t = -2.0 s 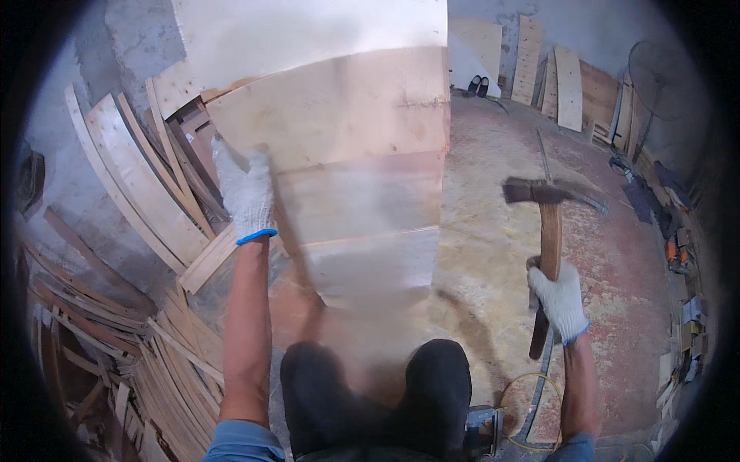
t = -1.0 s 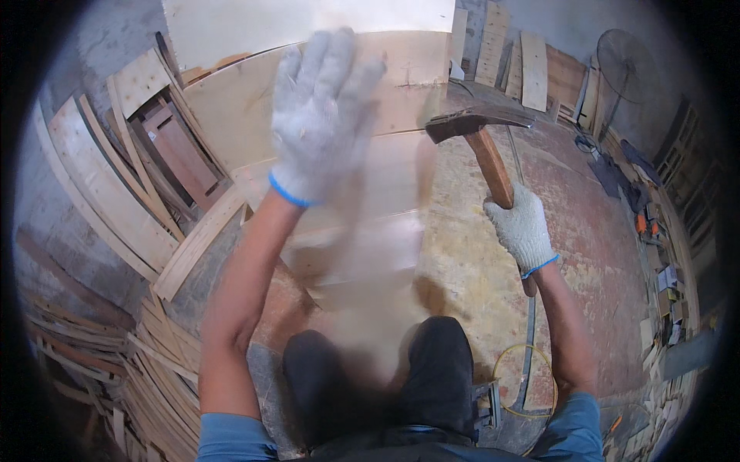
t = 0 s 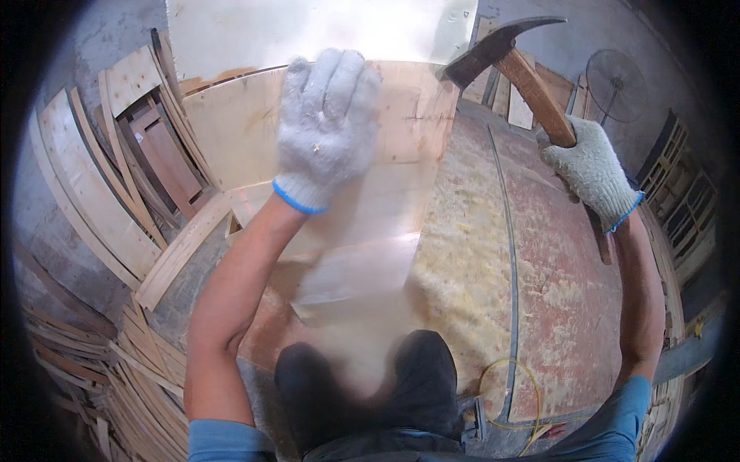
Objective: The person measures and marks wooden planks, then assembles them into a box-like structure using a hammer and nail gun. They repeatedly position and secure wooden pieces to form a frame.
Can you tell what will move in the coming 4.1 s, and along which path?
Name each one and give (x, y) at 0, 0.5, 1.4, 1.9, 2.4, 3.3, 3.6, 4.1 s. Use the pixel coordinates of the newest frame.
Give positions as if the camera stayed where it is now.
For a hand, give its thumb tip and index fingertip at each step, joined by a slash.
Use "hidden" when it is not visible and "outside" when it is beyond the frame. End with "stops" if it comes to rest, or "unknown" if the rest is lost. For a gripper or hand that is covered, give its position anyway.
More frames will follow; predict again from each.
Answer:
claw hammer with wooden handle: (536, 99) (608, 81) (574, 161) (461, 202) (438, 221) (430, 341) (439, 347) (439, 347)
pencil-marked plywood panel: (326, 118) (326, 118) (325, 118) (341, 115) (347, 114) (354, 110) (332, 114) (322, 127)
left hand: (362, 112)/(376, 68) (359, 111)/(376, 72) (357, 117)/(375, 79) (358, 113)/(374, 79) (354, 118)/(368, 83) (357, 119)/(368, 86) (261, 152)/(249, 110) (229, 152)/(200, 149)
right hand: (546, 141)/(552, 143) (560, 122)/(563, 122) (539, 182)/(545, 173) (446, 224)/(451, 212) (437, 241)/(441, 228) (430, 322)/(435, 319) (438, 211)/(446, 187) (438, 165)/(453, 137)

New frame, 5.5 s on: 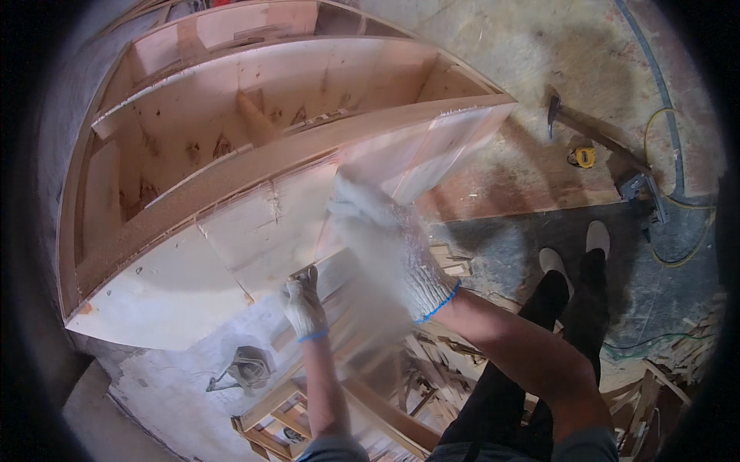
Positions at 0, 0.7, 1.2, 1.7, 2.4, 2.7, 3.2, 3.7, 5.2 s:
claw hammer with wooden handle: (592, 132) (592, 132) (564, 162) (526, 200) (395, 263) (371, 263) (397, 232) (455, 207) (533, 209)
pencil-marked plywood panel: (275, 231) (207, 272) (197, 279) (255, 228) (269, 217) (263, 211) (279, 205) (307, 192) (389, 267)
left hand: (289, 277)/(294, 278) (277, 290)/(289, 276) (270, 300)/(294, 286) (295, 279)/(293, 264) (315, 250)/(319, 223) (311, 247)/(320, 222) (318, 247)/(325, 226) (330, 283)/(333, 269) (339, 299)/(344, 301)
right hand: (344, 216)/(338, 191) (474, 197)/(474, 170) (581, 204)/(586, 196) (531, 252)/(536, 245) (358, 301)/(362, 297) (345, 300)/(350, 300) (372, 294)/(381, 285) (395, 273)/(420, 265) (511, 218)/(510, 223)

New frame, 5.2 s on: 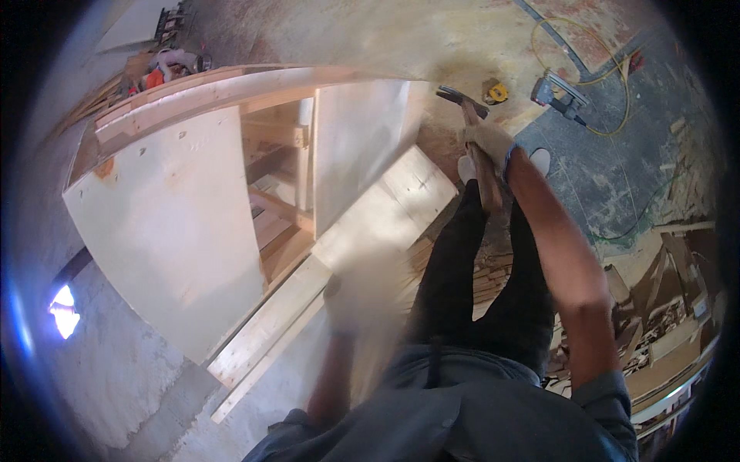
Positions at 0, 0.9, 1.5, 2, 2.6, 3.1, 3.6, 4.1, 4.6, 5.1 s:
claw hammer with wooden handle: (478, 139) (530, 31) (530, 31) (530, 31) hidden hidden hidden hidden hidden hidden
pencil-marked plywood panel: (384, 214) (600, 134) hidden hidden hidden hidden hidden hidden hidden hidden
left hand: (351, 268)/(356, 270) (559, 238)/(556, 213) unknown
right hand: (460, 134)/(462, 142) (611, 197)/(603, 184) unknown

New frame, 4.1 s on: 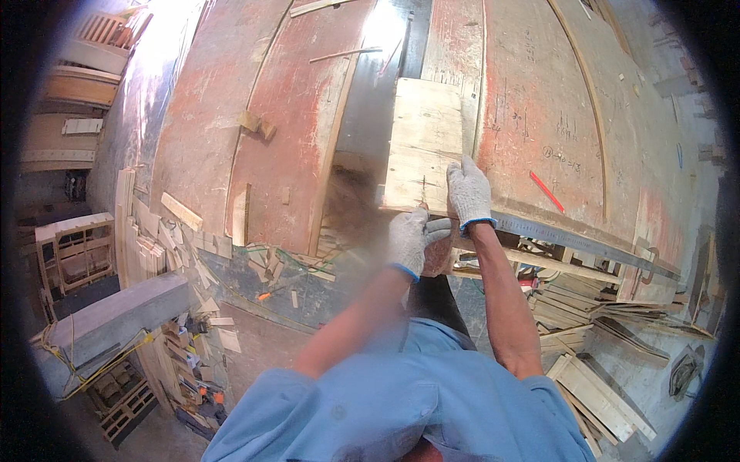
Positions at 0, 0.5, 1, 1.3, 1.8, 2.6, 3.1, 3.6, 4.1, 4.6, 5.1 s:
pencil-marked plywood panel: (424, 148) (423, 146) (424, 138) (422, 130) (426, 115) (426, 101) (426, 104) (419, 152) (417, 149) (416, 143) (423, 121)
left hand: (423, 208)/(438, 215) (423, 211)/(436, 216) (427, 202)/(434, 209) (439, 201)/(430, 201) (449, 176)/(423, 184) (450, 159)/(425, 168) (449, 168)/(432, 171) (424, 220)/(430, 225) (422, 225)/(424, 222) (421, 217)/(430, 214) (441, 192)/(429, 191)
right hand: (454, 164)/(460, 162) (453, 166)/(459, 166) (452, 158)/(459, 159) (451, 150)/(457, 149) (454, 134)/(459, 135) (448, 119)/(455, 120) (453, 127)/(463, 118) (451, 183)/(460, 167) (449, 179)/(456, 166) (449, 173)/(456, 159) (453, 147)/(461, 134)

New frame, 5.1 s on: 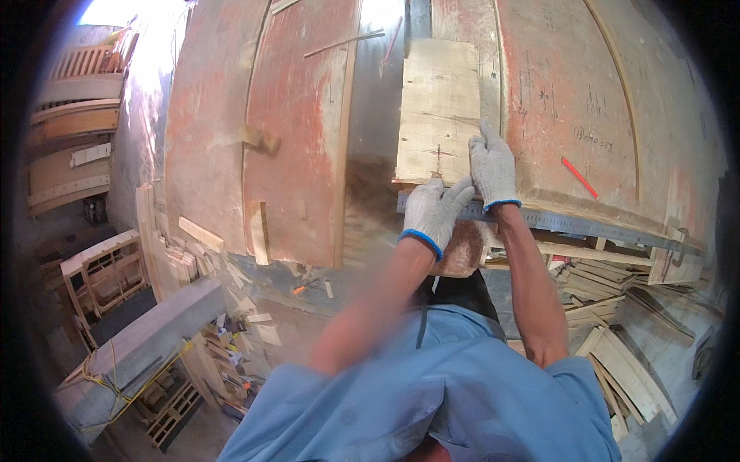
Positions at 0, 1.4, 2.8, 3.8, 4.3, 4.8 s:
pencil-marked plywood panel: (439, 111) (437, 65) (436, 39) (429, 26) (485, 97) (512, 388)
left hand: (468, 192)/(455, 188) (458, 129)/(454, 127) (445, 86)/(450, 84) (423, 52)/(429, 50) (478, 151)/(477, 149) (457, 414)/(453, 405)
right hand: (476, 137)/(483, 120) (468, 93)/(475, 80) (468, 52)/(470, 43) (458, 26)/(460, 24) (524, 114)/(516, 127) (457, 429)/(436, 432)

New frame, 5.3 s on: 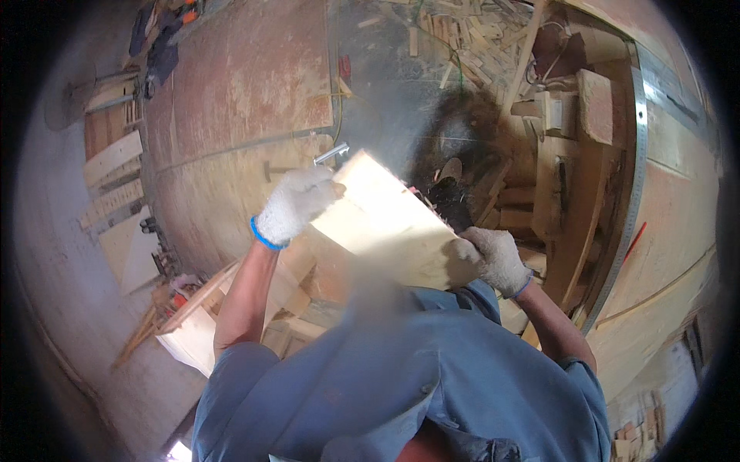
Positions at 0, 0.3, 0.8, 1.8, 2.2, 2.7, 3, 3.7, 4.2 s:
pencil-marked plywood panel: (391, 225) (350, 243) (305, 221) (229, 320) (231, 317) (235, 322) (233, 321) stops
left hand: (338, 192)/(330, 198) (306, 211)/(308, 213) (263, 267)/(276, 251) (252, 350)/(251, 357) (251, 347)/(253, 355) (253, 351)/(252, 360) (250, 348)/(252, 355) stops
right hand: (457, 249)/(467, 245) (388, 202)/(395, 161) (273, 153)/(278, 155) (210, 287)/(210, 284) (214, 282)/(215, 278) (209, 286)/(207, 281) stops

